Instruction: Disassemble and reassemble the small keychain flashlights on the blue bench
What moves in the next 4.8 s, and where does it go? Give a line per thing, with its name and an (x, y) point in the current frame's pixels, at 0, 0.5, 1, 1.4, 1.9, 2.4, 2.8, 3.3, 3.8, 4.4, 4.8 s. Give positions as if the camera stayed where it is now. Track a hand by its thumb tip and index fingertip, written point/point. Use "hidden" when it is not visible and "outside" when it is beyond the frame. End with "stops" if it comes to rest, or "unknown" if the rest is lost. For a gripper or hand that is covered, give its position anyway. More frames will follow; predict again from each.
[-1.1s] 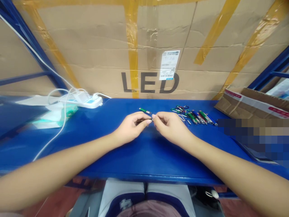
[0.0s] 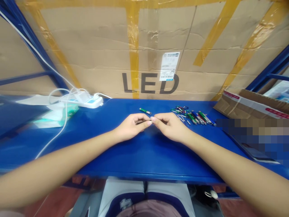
silver carabiner clip: hidden hidden hidden hidden hidden (174, 116) (161, 117) (159, 120) (169, 123) stops
bunch of colored carabiner clips: (181, 112) (181, 112) (181, 112) (181, 112) (181, 112) (181, 112) (181, 112) (181, 112) (179, 114) (177, 117) (162, 113)
left hand: (154, 122)/(151, 125) (152, 124)/(153, 125) (153, 121)/(154, 122) (156, 119)/(150, 126) (153, 118)/(151, 121) (153, 111)/(155, 119) (156, 120)/(153, 123) (153, 118)/(146, 125) (154, 119)/(148, 126) stops
right hand: (151, 118)/(162, 127) (149, 116)/(159, 129) (150, 114)/(162, 126) (152, 117)/(158, 126) (153, 111)/(157, 122) (174, 119)/(177, 121) (158, 120)/(159, 119) (154, 124)/(158, 129) (173, 119)/(172, 118) (158, 115)/(166, 108) (172, 110)/(166, 105)

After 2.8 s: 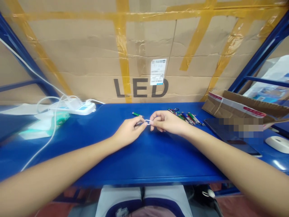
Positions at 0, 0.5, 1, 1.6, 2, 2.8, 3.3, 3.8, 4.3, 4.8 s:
silver carabiner clip: (148, 122) (147, 124) (156, 127) (156, 127) (156, 127) (156, 127) (156, 127) hidden hidden hidden
black carabiner clip: hidden hidden hidden hidden hidden (164, 117) (158, 117) (148, 125) stops
bunch of colored carabiner clips: (174, 112) (174, 112) (171, 115) (167, 119) (153, 117) stops
left hand: (147, 124)/(145, 127) (145, 123)/(138, 129) (146, 123)/(140, 130) (146, 124)/(140, 131) (146, 124)/(140, 131) (146, 123)/(140, 130) (146, 123)/(147, 123) (145, 122)/(140, 129) stops
right hand: (148, 124)/(151, 122) (146, 128)/(150, 133) (165, 122)/(164, 121) (150, 118)/(158, 111) (163, 113)/(157, 108) (166, 120)/(161, 118) (158, 120)/(159, 121) (148, 129)/(150, 131) (148, 129)/(152, 134) (148, 128)/(155, 134)

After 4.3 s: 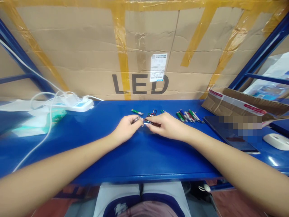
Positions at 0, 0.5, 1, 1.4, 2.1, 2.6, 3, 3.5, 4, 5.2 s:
black keychain flashlight: (136, 120) (137, 121) (139, 122) (135, 120) (139, 120) (142, 128) (140, 128) stops
left hand: (145, 119)/(140, 126) (145, 120)/(139, 128) (147, 120)/(144, 126) (144, 117)/(138, 126) (145, 120)/(142, 128) (145, 120)/(146, 131) (146, 118)/(142, 131) (146, 117)/(145, 126) (145, 117)/(145, 128) (149, 127)/(147, 129)
right hand: (148, 126)/(151, 131) (148, 125)/(155, 131) (148, 121)/(155, 131) (146, 124)/(150, 129) (147, 126)/(151, 127) (147, 123)/(152, 125) (146, 124)/(151, 128) (146, 125)/(151, 126) (147, 125)/(152, 125) (148, 121)/(147, 123)

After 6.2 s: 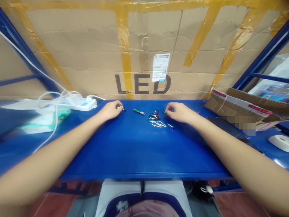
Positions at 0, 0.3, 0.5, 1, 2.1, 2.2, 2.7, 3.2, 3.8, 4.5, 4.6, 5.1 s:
green keychain flashlight: (139, 112) (139, 112) (139, 112) (135, 116) (143, 119) (143, 119) (143, 124) (143, 125) (141, 116) (121, 112) (121, 112) (118, 114)
green keychain flashlight: (182, 116) (182, 116) (182, 116) (182, 116) (182, 116) (182, 116) (182, 116) (182, 116) (180, 115) (179, 114) (176, 114) (151, 120)
green carabiner clip: (165, 112) (166, 112) (165, 112) (160, 112) (148, 121) (148, 121) (150, 116) (149, 116) (147, 115) (125, 111) stops
left hand: (123, 107)/(123, 108) (121, 110)/(123, 109) (122, 110)/(124, 106) (138, 118)/(139, 116) (151, 119)/(143, 125) (150, 119)/(143, 125) (146, 116)/(149, 127) (149, 117)/(144, 127) (146, 114)/(145, 120) (123, 114)/(122, 114) (124, 113)/(122, 113) (148, 119)/(149, 118)
right hand: (167, 112)/(167, 113) (169, 113)/(167, 111) (167, 113)/(167, 111) (164, 113)/(164, 113) (148, 127)/(153, 129) (148, 127)/(152, 130) (152, 118)/(156, 122) (150, 119)/(155, 122) (154, 116)/(156, 117) (180, 118)/(183, 119) (178, 118)/(181, 120) (148, 123)/(148, 122)

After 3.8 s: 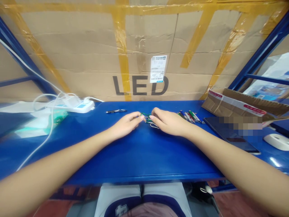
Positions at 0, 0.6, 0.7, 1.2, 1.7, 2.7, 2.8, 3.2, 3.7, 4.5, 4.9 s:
green keychain flashlight: (139, 118) (119, 114) (119, 114) (115, 116) stops
green keychain flashlight: (178, 116) (177, 115) (174, 115) (149, 122) (137, 115) (137, 120) stops
green carabiner clip: (145, 116) (123, 113) stops
green carabiner clip: hidden (150, 122) (150, 122) (150, 121) (149, 121) (148, 116) (148, 118) (146, 118) (146, 117) (145, 121) (146, 123)
left hand: (144, 115)/(143, 121) (121, 115)/(120, 115) (122, 115)/(120, 114) (146, 121)/(147, 119) (136, 112)/(139, 113) (148, 121)/(146, 123) (148, 122)/(145, 123) (145, 118)/(146, 121) (144, 118)/(146, 117) (145, 118)/(140, 126) (147, 121)/(142, 129)
right hand: (152, 117)/(154, 119) (178, 118)/(181, 120) (176, 119)/(179, 120) (146, 125)/(146, 123) (150, 123)/(151, 123) (147, 116)/(150, 116) (148, 119)/(150, 119) (145, 118)/(147, 120) (146, 116)/(156, 128) (147, 127)/(152, 129) (148, 126)/(152, 128)

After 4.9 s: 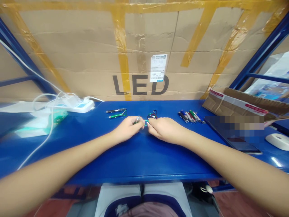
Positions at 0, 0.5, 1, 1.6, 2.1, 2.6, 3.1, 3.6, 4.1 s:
green keychain flashlight: (136, 121) (140, 121) (145, 123) (139, 119) (126, 117) (123, 115) (119, 114) (115, 113) (115, 113)
dark keychain flashlight: (183, 116) (183, 116) (183, 116) (183, 116) (183, 116) (183, 116) (184, 115) (149, 121) (136, 113)
green carabiner clip: (146, 122) (151, 112) (147, 116) (144, 115) (132, 118) (127, 115) hidden hidden hidden
left hand: (147, 121)/(142, 128) (148, 122)/(145, 123) (150, 124)/(146, 132) (146, 119)/(142, 125) (130, 117)/(127, 120) (124, 116)/(124, 114) (133, 117)/(132, 116) (147, 124)/(148, 114) (139, 116)/(140, 117)
right hand: (148, 126)/(152, 128) (152, 116)/(155, 119) (149, 120)/(152, 122) (150, 119)/(152, 118) (162, 121)/(162, 120) (182, 115)/(185, 113) (181, 115)/(187, 118) (153, 123)/(153, 122) (152, 120)/(153, 120)

